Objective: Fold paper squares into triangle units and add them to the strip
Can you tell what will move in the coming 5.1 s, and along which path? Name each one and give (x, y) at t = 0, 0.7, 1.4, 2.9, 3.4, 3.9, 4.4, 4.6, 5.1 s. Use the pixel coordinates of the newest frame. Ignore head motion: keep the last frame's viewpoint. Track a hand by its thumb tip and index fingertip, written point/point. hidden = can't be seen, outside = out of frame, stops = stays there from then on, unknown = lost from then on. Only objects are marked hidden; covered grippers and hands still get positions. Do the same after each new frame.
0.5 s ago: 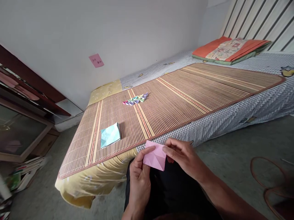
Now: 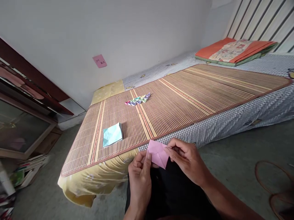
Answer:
pink folded paper square: (158, 153) (157, 153) (149, 150) (154, 155) (156, 151) (154, 153) (155, 157) (158, 161) (159, 164)
left hand: (152, 153)/(154, 151) (155, 147)/(155, 150) (154, 147)/(149, 147) (152, 149)/(152, 149) (150, 151)/(146, 142) (152, 150)/(152, 147) (151, 149)/(156, 153) (154, 152)/(159, 159) (160, 157)/(158, 168)
right hand: (165, 149)/(169, 156) (159, 158)/(165, 162) (163, 162)/(167, 168) (156, 156)/(163, 163) (159, 153)/(165, 162) (164, 148)/(164, 150) (163, 158)/(156, 160) (163, 156)/(160, 161) (162, 154)/(164, 157)

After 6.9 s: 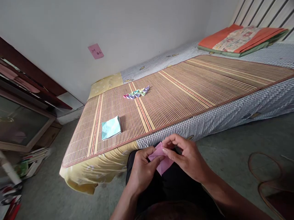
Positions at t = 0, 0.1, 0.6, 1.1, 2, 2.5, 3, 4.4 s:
pink folded paper square: (161, 158) (161, 158) (158, 157) (158, 159) (158, 155) (159, 153) (156, 153) (151, 146)
left hand: (166, 154)/(160, 163) (165, 153)/(161, 162) (163, 152)/(157, 162) (160, 151)/(154, 159) (157, 150)/(152, 152) (155, 148)/(155, 151) (155, 148)/(154, 151) (149, 144)/(145, 142)
right hand: (164, 147)/(164, 148) (163, 148)/(163, 149) (161, 146)/(165, 154) (160, 148)/(165, 155) (161, 144)/(163, 150) (162, 145)/(161, 144) (165, 148)/(159, 148) (163, 144)/(159, 145)

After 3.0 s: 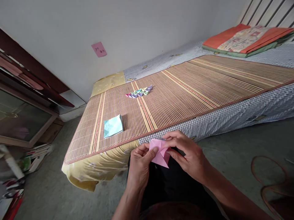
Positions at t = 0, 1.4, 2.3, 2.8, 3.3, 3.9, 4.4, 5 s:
pink folded paper square: (160, 152) (155, 145) (153, 141) (156, 142) (155, 142) (153, 143) stops
left hand: (159, 147)/(157, 151) (152, 143)/(148, 141) (149, 141)/(143, 137) (154, 139)/(148, 137) (154, 136)/(151, 135) (148, 139)/(149, 135) (151, 139)/(150, 133) (150, 141)/(152, 135)
right hand: (168, 147)/(163, 147) (167, 144)/(162, 144) (163, 145)/(164, 151) (169, 145)/(171, 150) (172, 139)/(169, 145) (167, 145)/(163, 144) (167, 143)/(164, 145) (165, 142)/(162, 144)

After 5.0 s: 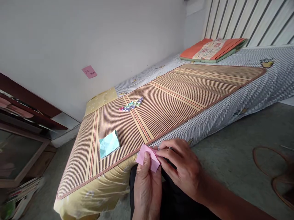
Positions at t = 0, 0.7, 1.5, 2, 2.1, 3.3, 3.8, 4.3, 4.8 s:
pink folded paper square: (149, 158) (148, 159) (153, 160) (158, 168) (159, 169) (161, 172) (162, 171) (161, 169) (166, 174)
left hand: (147, 154)/(148, 147) (146, 154)/(147, 149) (156, 160)/(148, 148) (158, 167)/(152, 160) (158, 168)/(156, 168) (159, 165)/(161, 170) stops
right hand: (160, 154)/(157, 156) (161, 160)/(155, 157) (162, 153)/(162, 161) (166, 154)/(161, 166) (166, 155)/(161, 167) (162, 158)/(162, 161) (160, 159)/(157, 161) (162, 158)/(162, 163) (165, 162)/(162, 164)

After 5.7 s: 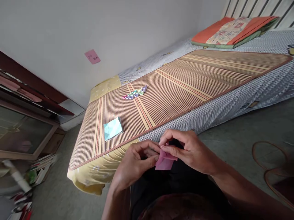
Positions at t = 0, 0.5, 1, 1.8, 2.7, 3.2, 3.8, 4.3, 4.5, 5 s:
pink folded paper square: (165, 159) (164, 157) (163, 160) (163, 157) (159, 156) (157, 154) (159, 154) stops
left hand: (163, 157)/(164, 155) (160, 155)/(161, 151) (160, 154)/(166, 153) (155, 152)/(165, 151) (161, 148)/(166, 152) (156, 148)/(161, 148) (158, 147)/(163, 152) (158, 147)/(164, 149) (158, 148)/(164, 149) (157, 148)/(161, 147)
right hand: (162, 146)/(162, 149) (161, 147)/(162, 149) (161, 148)/(162, 151) (160, 143)/(160, 145) (158, 147)/(156, 144) (157, 145)/(157, 147) (160, 145)/(156, 149) (158, 146)/(157, 148) (158, 144)/(157, 147) (159, 143)/(158, 144)

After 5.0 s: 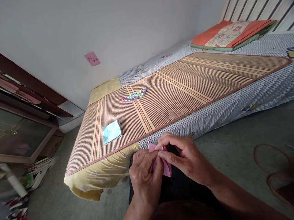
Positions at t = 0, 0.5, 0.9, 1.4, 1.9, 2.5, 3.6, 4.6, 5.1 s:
pink folded paper square: (162, 159) (158, 157) (159, 156) (160, 156) (159, 154) (159, 154) (160, 159) (165, 169) (167, 176)
left hand: (157, 154)/(162, 153) (156, 152)/(159, 150) (157, 154)/(160, 150) (157, 153)/(160, 149) (159, 154)/(162, 152) (155, 153)/(163, 159) (157, 152)/(164, 157) (160, 155)/(163, 173) (155, 157)/(169, 173)
right hand: (159, 150)/(158, 151) (162, 147)/(165, 154) (162, 146)/(167, 156) (165, 147)/(169, 155) (164, 147)/(167, 155) (164, 148)/(163, 156) (160, 152)/(161, 154) (165, 157)/(164, 161) (166, 159)/(172, 165)

